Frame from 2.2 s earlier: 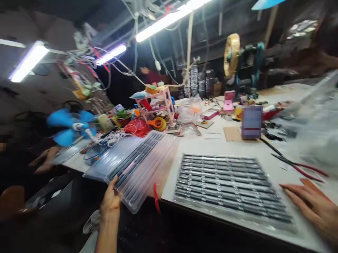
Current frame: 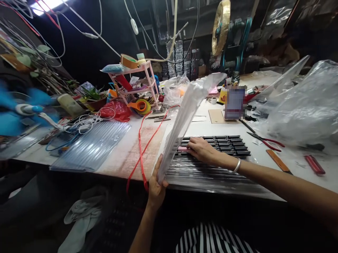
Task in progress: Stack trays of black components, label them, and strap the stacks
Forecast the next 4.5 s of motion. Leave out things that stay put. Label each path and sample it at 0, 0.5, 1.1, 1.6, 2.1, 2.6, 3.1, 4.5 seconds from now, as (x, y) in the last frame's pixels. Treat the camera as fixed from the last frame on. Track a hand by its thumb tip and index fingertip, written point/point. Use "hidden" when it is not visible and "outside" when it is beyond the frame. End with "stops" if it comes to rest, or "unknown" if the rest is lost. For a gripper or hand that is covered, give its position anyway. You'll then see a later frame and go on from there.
clear ribbed plastic tray: (182, 123) (180, 114) (197, 142) (210, 157) (218, 158) (126, 135) (139, 144) (139, 144)
pink paper label: (183, 148) (186, 142) (274, 151) (280, 167) (275, 172) (272, 171) (261, 155) (193, 154)
orange-handled knife: (278, 161) (278, 161) (278, 161) (278, 161) (278, 161) (278, 161) (278, 161) (283, 152)
left hand: (166, 182)/(165, 160) (165, 180)/(163, 159) (174, 179)/(165, 157) (181, 182)/(175, 158) (181, 185)/(171, 158) (133, 161)/(131, 158) (182, 159)/(184, 149) (188, 151)/(190, 153)
right hand: (187, 149)/(189, 151) (194, 142)/(192, 145) (277, 154)/(284, 160) (280, 160)/(275, 160) (274, 164)/(269, 154) (273, 167)/(269, 159) (269, 155)/(270, 153) (287, 151)/(286, 150)

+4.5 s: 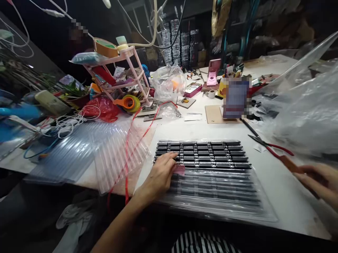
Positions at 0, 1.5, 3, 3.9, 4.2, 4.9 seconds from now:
pink paper label: (180, 170) (189, 175) (189, 174) (207, 183) stops
orange-handled knife: (294, 168) (188, 139) (183, 139) (206, 138) (197, 138) (197, 138)
left hand: (174, 165)/(178, 168) (183, 171)/(184, 171) (180, 170)/(185, 168) (196, 177)/(201, 177) stops
right hand: (299, 168)/(298, 165) (184, 138)/(186, 129) (181, 141)/(176, 127) (204, 139)/(202, 123) (192, 140)/(191, 129) (191, 140)/(191, 130)

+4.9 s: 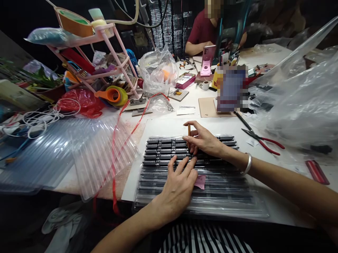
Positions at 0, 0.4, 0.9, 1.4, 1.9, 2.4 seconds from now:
pink paper label: (200, 181) (200, 182) (200, 181) (171, 162) (164, 154) (155, 148)
orange-handled knife: (190, 136) (189, 135) (186, 137) (255, 123) (257, 133) (252, 141)
left hand: (189, 177)/(195, 176) (189, 176)/(195, 176) (189, 175)/(195, 175) (167, 160)/(170, 163) (161, 151)/(161, 145) (152, 146)/(153, 141)
right hand: (183, 138)/(184, 127) (183, 138)/(184, 127) (177, 142)/(183, 132) (255, 118)/(255, 104) (257, 126)/(249, 118) (248, 130)/(239, 130)

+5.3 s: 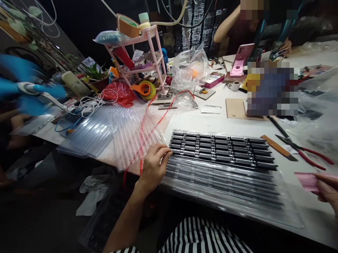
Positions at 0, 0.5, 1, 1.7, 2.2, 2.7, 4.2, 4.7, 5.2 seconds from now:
pink paper label: hidden (309, 181) (305, 182) (197, 160) (200, 163) (203, 165) (201, 163) (179, 148) (199, 162)
orange-handled knife: (278, 148) (278, 148) (278, 148) (280, 146) (282, 120) (206, 125) (207, 128) (237, 116) (286, 135)
left hand: (170, 153)/(173, 153) (176, 152)/(177, 149) (185, 152)/(187, 151) (194, 157)/(196, 162) (192, 161)/(198, 163) (196, 161)/(202, 159) (197, 160)/(200, 162) (176, 144)/(179, 146) (196, 160)/(200, 163)

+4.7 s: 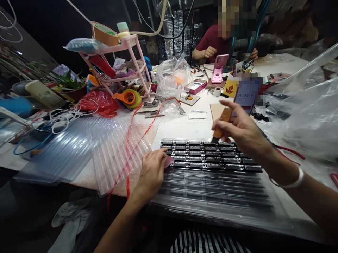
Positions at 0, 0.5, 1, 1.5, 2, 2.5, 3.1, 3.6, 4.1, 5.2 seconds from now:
pink paper label: (169, 161) (191, 175) (205, 178) (259, 201) (271, 171) (271, 145) (269, 143) (269, 143) (271, 145) (262, 148)
orange-handled knife: (222, 124) (267, 139) (279, 141) (266, 167) (301, 162) (298, 152) (296, 143) (296, 143) (296, 145) hidden
small black component: hidden hidden (167, 163) (167, 163) (167, 163) (167, 163) (165, 162) (166, 160) (252, 184) (250, 183)
left hand: (164, 158)/(168, 159) (187, 172)/(191, 175) (202, 175)/(204, 180) (257, 196)/(257, 201) (234, 190)/(237, 191) (168, 164)/(169, 161) (168, 163)/(169, 162) (167, 164)/(169, 161) (254, 187)/(260, 187) (166, 156)/(174, 143)
right hand: (216, 122)/(219, 103) (266, 132)/(264, 126) (280, 133)/(275, 128) (277, 174)/(267, 174) (280, 168)/(273, 169) (281, 145)/(276, 142) (276, 142)/(273, 143) (278, 140)/(273, 142) (280, 142)/(273, 144) (270, 147)/(265, 146)

